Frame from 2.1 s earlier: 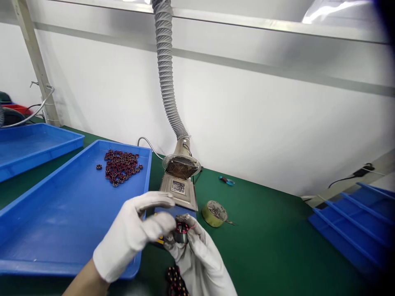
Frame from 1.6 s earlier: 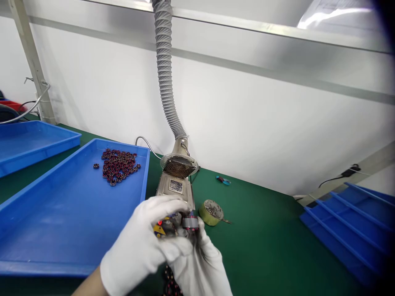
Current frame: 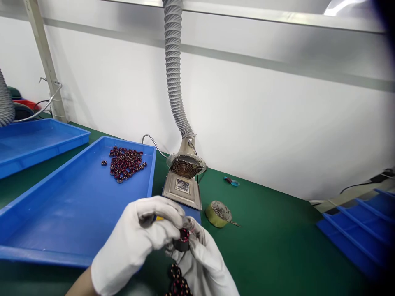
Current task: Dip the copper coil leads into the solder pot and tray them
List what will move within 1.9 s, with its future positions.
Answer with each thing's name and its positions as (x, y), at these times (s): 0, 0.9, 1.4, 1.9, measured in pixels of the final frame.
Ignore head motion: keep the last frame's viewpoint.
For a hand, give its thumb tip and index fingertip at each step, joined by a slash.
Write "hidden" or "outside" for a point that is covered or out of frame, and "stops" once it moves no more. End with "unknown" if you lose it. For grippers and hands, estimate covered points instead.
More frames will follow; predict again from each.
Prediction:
left hand: (169, 228)/(179, 227) (190, 217)/(194, 224) (180, 219)/(179, 216) (177, 217)/(178, 204)
right hand: (188, 234)/(186, 220) (180, 246)/(180, 252) unknown

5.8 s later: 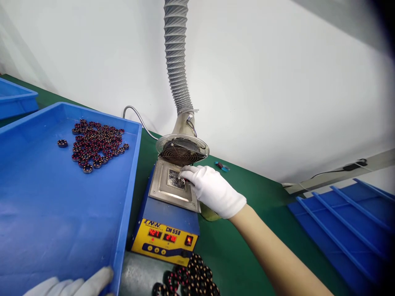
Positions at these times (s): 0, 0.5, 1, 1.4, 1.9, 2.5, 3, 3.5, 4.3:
copper-wound ring coil: (183, 176) (214, 163) (192, 206) (73, 233) hidden hidden hidden hidden hidden
right hand: (191, 180)/(180, 177) (206, 169)/(200, 159) (197, 202)/(191, 188) (64, 248)/(70, 223) (88, 208)/(85, 184) unknown

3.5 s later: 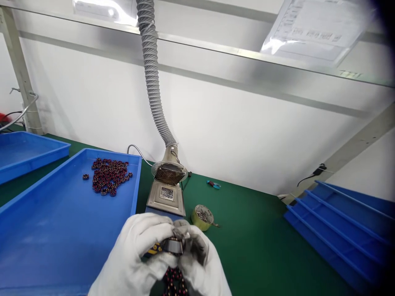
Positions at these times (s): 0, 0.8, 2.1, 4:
copper-wound ring coil: (173, 244) (172, 242) (164, 245) (160, 246)
left hand: (171, 251)/(175, 230) (163, 242)/(174, 229) (142, 233)/(148, 228) (147, 231)/(152, 214)
right hand: (181, 249)/(177, 238) (167, 243)/(167, 225) (173, 237)/(161, 228) (153, 253)/(159, 258)

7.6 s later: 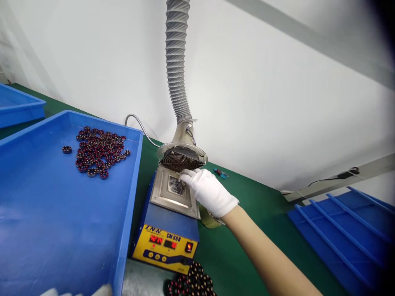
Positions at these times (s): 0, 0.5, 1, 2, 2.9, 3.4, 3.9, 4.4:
copper-wound ring coil: (182, 180) (205, 170) (200, 209) hidden hidden hidden hidden hidden
right hand: (190, 181)/(180, 180) (202, 172)/(195, 164) (191, 203)/(191, 193) (121, 244)/(120, 208) unknown

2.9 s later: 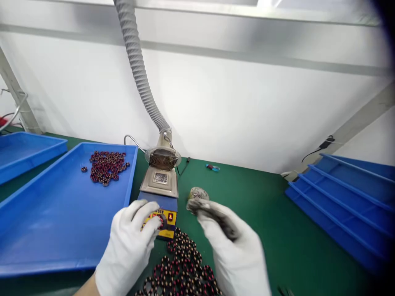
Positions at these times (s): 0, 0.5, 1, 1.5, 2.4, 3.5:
copper-wound ring coil: (159, 222) (170, 218) (157, 228) (154, 223) (156, 217) (156, 223)
left hand: (151, 222)/(157, 221) (167, 220)/(164, 193) (154, 228)/(161, 215) (147, 221)/(155, 211) (154, 224)/(160, 207) (138, 227)/(146, 220)
right hand: (200, 214)/(199, 206) (178, 208)/(175, 207) (163, 218)/(164, 223) (156, 217)/(159, 207) (158, 213)/(158, 207) (163, 209)/(156, 210)

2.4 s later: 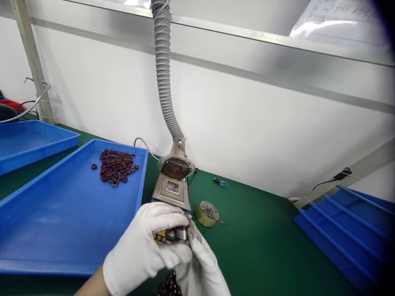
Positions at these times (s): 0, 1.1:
left hand: (181, 241)/(191, 225) (168, 243)/(179, 237)

